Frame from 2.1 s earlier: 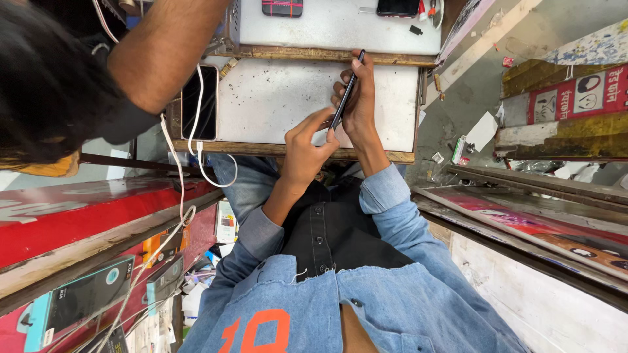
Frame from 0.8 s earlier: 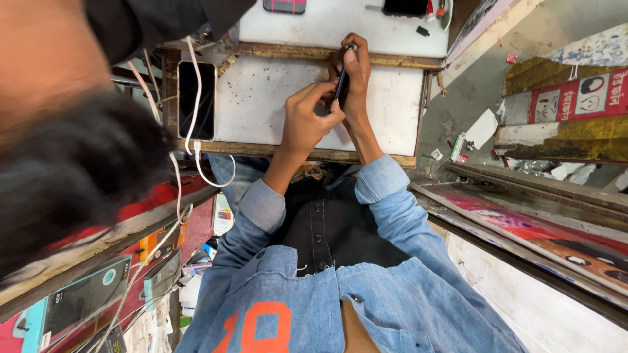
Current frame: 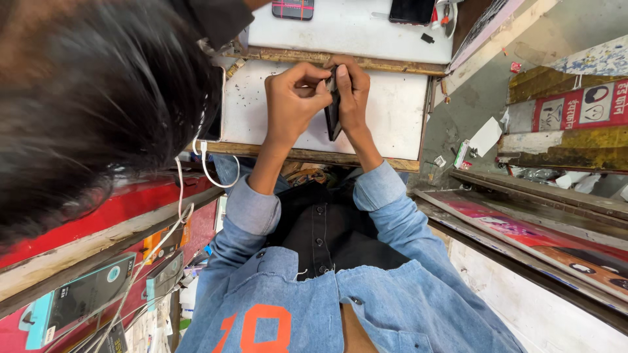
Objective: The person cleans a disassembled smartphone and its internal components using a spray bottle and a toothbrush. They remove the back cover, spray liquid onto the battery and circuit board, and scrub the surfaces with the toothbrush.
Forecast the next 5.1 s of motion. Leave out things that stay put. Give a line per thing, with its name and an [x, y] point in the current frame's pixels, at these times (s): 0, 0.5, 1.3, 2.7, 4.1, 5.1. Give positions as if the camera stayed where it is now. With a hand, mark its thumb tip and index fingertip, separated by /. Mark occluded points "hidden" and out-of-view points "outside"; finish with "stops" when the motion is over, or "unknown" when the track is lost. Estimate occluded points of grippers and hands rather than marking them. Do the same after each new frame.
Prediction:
dark blue phone back cover: [331, 106] [328, 99] [324, 88] [331, 89] [330, 88] [335, 90]
smartphone body with white battery: [335, 106] [326, 108] [320, 88] [342, 92] [334, 93] hidden
left hand: [326, 86]/[326, 76] [306, 93]/[313, 83] [300, 123]/[297, 113] [332, 120]/[321, 99] [315, 127]/[312, 109] [336, 139]/[321, 111]
right hand: [342, 66]/[328, 67] [320, 82]/[314, 67] [340, 79]/[346, 53] [345, 81]/[345, 42] [337, 82]/[351, 45] [369, 73]/[345, 47]

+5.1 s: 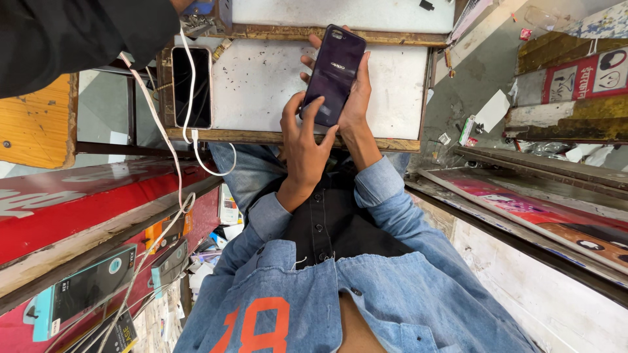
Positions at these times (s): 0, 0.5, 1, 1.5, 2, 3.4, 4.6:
dark blue phone back cover: [334, 76] [340, 81] [340, 83] [333, 83] [330, 75] [357, 63] [355, 74]
smartphone body with white battery: hidden hidden hidden [345, 95] [334, 107] [331, 89] [333, 99]
black speaker bracket with white sticker: hidden hidden hidden hidden [326, 130] [301, 89] [301, 104]
left hand: [336, 129]/[319, 100] [325, 123]/[312, 95] [319, 119]/[312, 87] [335, 121]/[315, 81] [324, 113]/[309, 57] [308, 94]/[302, 72] [314, 126]/[305, 73]
right hand: [369, 57]/[344, 29] [381, 57]/[355, 31] [383, 59]/[351, 35] [374, 62]/[342, 36] [383, 62]/[330, 44] [366, 76]/[380, 67] [350, 105]/[361, 80]

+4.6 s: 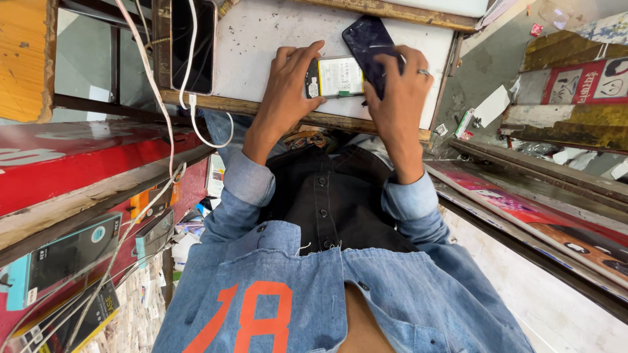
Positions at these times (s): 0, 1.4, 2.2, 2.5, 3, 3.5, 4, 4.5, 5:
dark blue phone back cover: [374, 51] [377, 63] stops
black speaker bracket with white sticker: [312, 79] [318, 67] stops
small SIM card tray: hidden [292, 64] hidden hidden [404, 82] stops
left hand: [323, 104]/[320, 44] [293, 68]/[289, 66] [299, 75]/[300, 65] [320, 78]/[312, 63] [323, 81]/[312, 63] [324, 78]/[319, 70] [330, 77]/[318, 60] [261, 91]/[262, 81] [270, 94]/[275, 88]
right hand: [365, 85]/[380, 58] [330, 96]/[347, 49] [403, 76]/[410, 62] [373, 81]/[372, 73] [338, 98]/[335, 87] [342, 101]/[349, 62] [336, 94]/[345, 58] [337, 94]/[344, 65] [340, 90]/[347, 67]

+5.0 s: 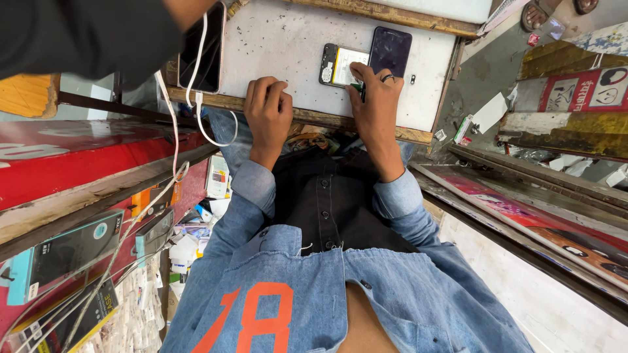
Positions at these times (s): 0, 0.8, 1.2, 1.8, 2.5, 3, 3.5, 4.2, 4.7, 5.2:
black speaker bracket with white sticker: [328, 64] [331, 51] [321, 53] [308, 56] [410, 70] [400, 76] [392, 63] stops
left hand: [278, 90]/[283, 84] [332, 62]/[324, 46] [331, 70]/[322, 44] [309, 65]/[303, 47] [328, 68]/[327, 58] [331, 63]/[330, 54] [328, 63]/[327, 58] [317, 74]/[320, 64] stops
right hand: [348, 88]/[355, 65] [349, 87]/[353, 66] [348, 87]/[351, 66] [350, 89]/[353, 64] [411, 84]/[411, 81] [405, 79]/[406, 73] [369, 92]/[369, 84] [332, 114]/[344, 82] stops

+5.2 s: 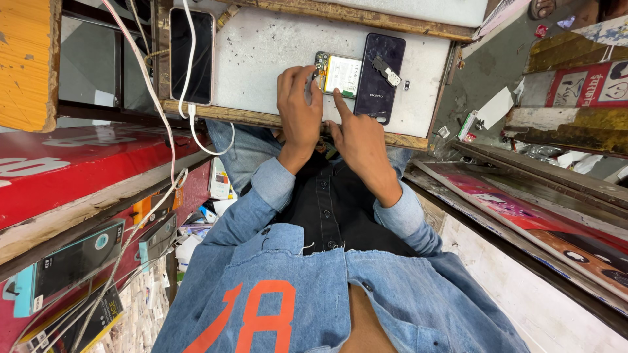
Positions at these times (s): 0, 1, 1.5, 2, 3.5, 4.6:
metal tweezers: hidden hidden hidden outside [324, 34] [336, 23]
left hand: [315, 84]/[313, 69] [286, 51]/[287, 37] unknown
right hand: [330, 123]/[338, 88] [325, 111]/[324, 71] [319, 119]/[324, 99] [314, 115]/[322, 84] [315, 113]/[327, 72] [327, 95]/[342, 60]

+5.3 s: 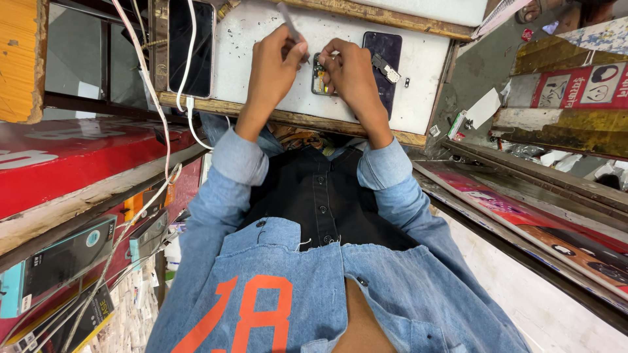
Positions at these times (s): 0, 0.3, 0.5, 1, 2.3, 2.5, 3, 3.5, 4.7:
small green circuit board: [320, 67] [323, 61] [337, 56] [338, 63] [327, 85] [331, 85] [335, 80] [337, 82] [333, 93]
metal tweezers: [292, 29] [281, 47] [285, 48] [287, 42] stops
left hand: [306, 44]/[303, 44] [294, 58]/[290, 47] [296, 64]/[284, 45] [304, 66]/[308, 62] [323, 95]/[323, 77] [326, 95]/[328, 75] [329, 92]/[331, 72] [331, 88]/[332, 76] [322, 96]/[326, 88]
right hand: [321, 56]/[322, 60] [329, 50]/[327, 50] [328, 52]/[328, 55] [343, 68]/[348, 46] [332, 91]/[330, 73] [339, 88]/[335, 76] [343, 85]/[341, 74] [347, 83]/[342, 78] [340, 94]/[338, 87]

